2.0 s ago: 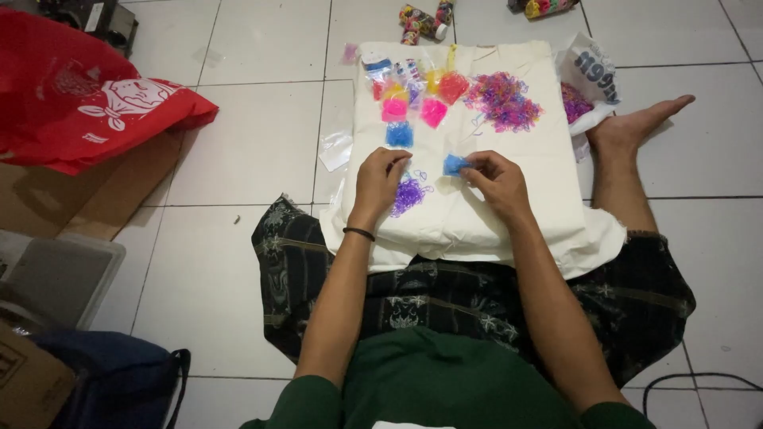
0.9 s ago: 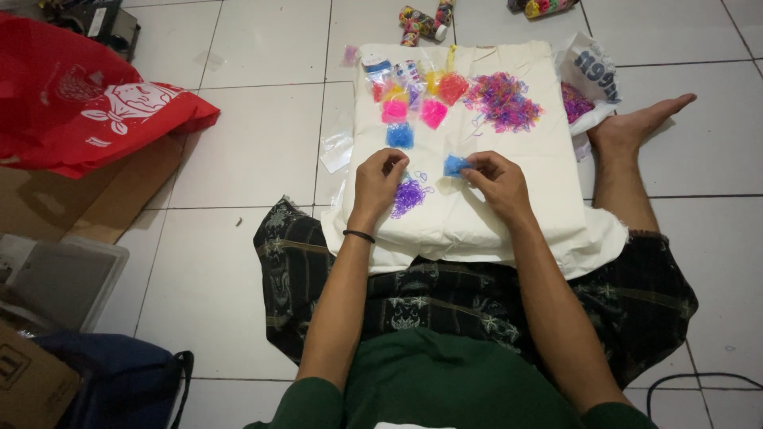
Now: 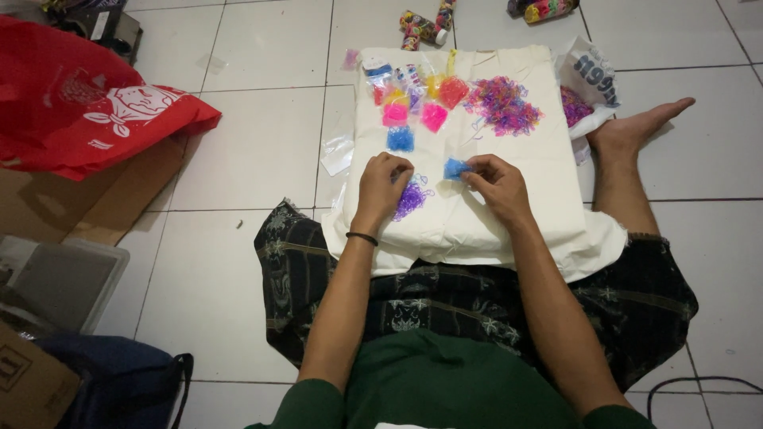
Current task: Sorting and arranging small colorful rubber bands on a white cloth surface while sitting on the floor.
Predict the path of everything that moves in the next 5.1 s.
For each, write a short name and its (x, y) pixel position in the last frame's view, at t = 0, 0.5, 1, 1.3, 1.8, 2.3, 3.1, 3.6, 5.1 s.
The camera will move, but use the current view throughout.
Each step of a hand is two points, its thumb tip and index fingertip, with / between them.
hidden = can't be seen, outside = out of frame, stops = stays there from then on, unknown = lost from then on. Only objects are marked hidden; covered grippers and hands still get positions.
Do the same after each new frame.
left hand: (411, 173)/(411, 168) (401, 164)/(404, 155) (399, 163)/(401, 153) (400, 162)/(399, 152) (401, 160)/(399, 152) (442, 145)/(436, 134) (467, 146)/(476, 134) (429, 140)/(428, 133) (388, 181)/(388, 177)

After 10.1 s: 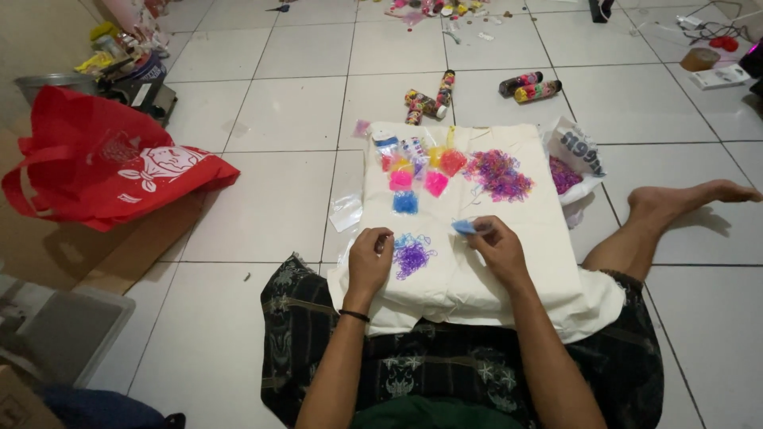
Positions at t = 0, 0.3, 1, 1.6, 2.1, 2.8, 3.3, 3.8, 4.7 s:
small clear bag of blue rubber bands: (465, 226) (454, 238) (463, 230) (463, 228) (462, 228) (460, 226) (468, 228) (472, 236) (468, 228)
left hand: (390, 239)/(391, 235) (391, 239)/(391, 235) (390, 240)/(390, 237) (390, 237)/(391, 234) (392, 238)/(391, 235) (399, 235)/(398, 226) (475, 234)/(468, 206) (390, 178)/(439, 185) (405, 224)/(403, 223)

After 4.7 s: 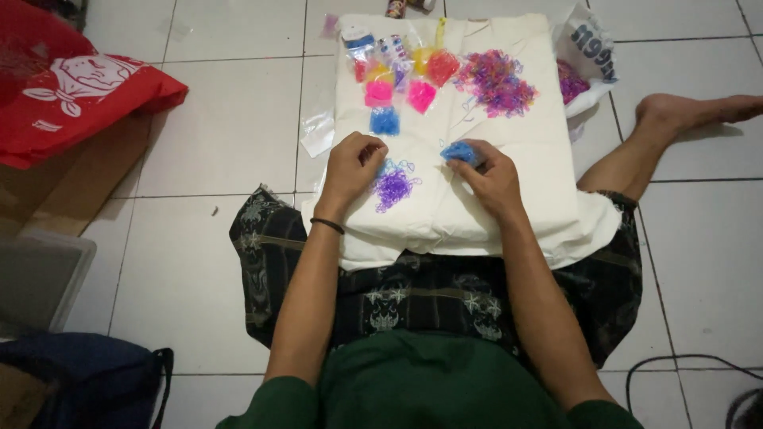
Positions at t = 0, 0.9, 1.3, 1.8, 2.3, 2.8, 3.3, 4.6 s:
small clear bag of blue rubber bands: (459, 153) (461, 153) (459, 154) (460, 153) (459, 152) (469, 161) hidden (467, 175)
left hand: (386, 150)/(382, 148) (391, 153)/(386, 153) (381, 150)/(384, 142) (381, 152)/(383, 147) (391, 141)/(385, 141) (477, 160)/(478, 152) (471, 159)/(475, 152) (463, 167)/(467, 163)
right hand: (452, 164)/(459, 145) (453, 164)/(459, 147) (452, 166)/(459, 150) (452, 165)/(458, 150) (452, 164)/(457, 147) (450, 169)/(462, 174) (448, 167)/(468, 181) (449, 200)/(452, 171)

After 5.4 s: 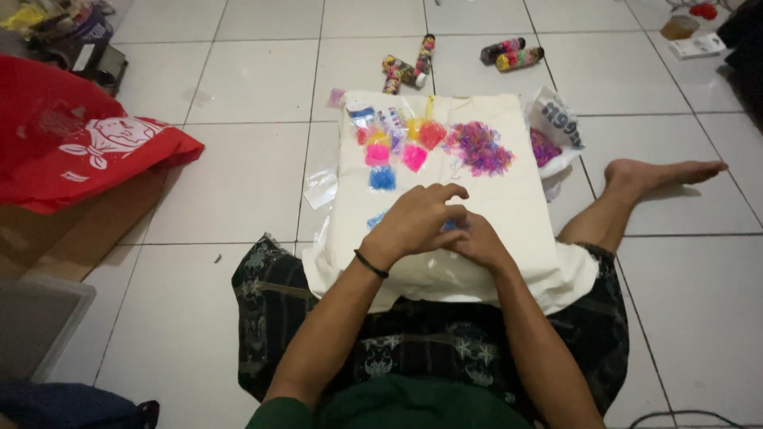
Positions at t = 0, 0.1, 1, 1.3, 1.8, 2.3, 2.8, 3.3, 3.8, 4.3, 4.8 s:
left hand: (462, 237)/(461, 222) (461, 236)/(464, 222) (455, 215)/(457, 208) (469, 240)/(452, 223) (461, 225)/(453, 210) (393, 207)/(389, 196) (370, 204)/(373, 196) (380, 218)/(380, 210) (378, 211)/(377, 208) (375, 207)/(378, 198) (448, 206)/(453, 197)
right hand: (437, 241)/(447, 230) (433, 242)/(442, 227) (437, 233)/(444, 210) (439, 235)/(443, 209) (436, 234)/(441, 210) (434, 231)/(437, 207) (436, 231)/(440, 207) (435, 231)/(438, 207) (433, 229)/(438, 207) (435, 230)/(439, 207) (437, 230)/(442, 212)

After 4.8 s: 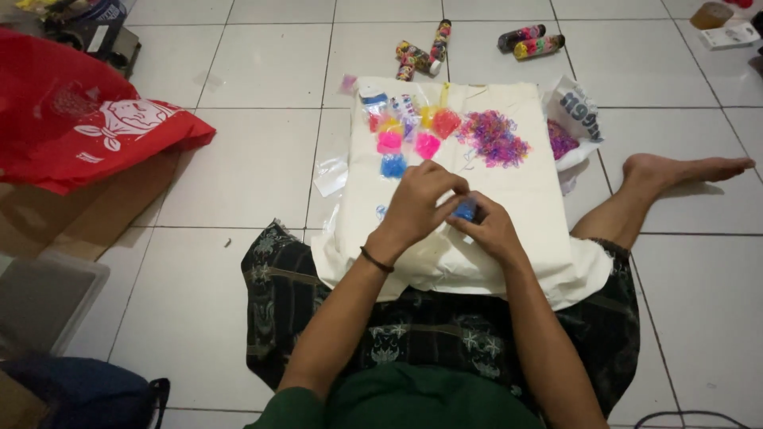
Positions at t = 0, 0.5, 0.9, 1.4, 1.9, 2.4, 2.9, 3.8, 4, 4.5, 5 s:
left hand: (461, 198)/(467, 189) (466, 194)/(465, 189) (467, 211)/(475, 189) (470, 210)/(475, 206) (472, 225)/(478, 211) (460, 221)/(473, 208) (458, 212)/(461, 198) (397, 204)/(396, 197) (399, 203)/(394, 201) (392, 200)/(393, 189) (444, 179)/(446, 170)

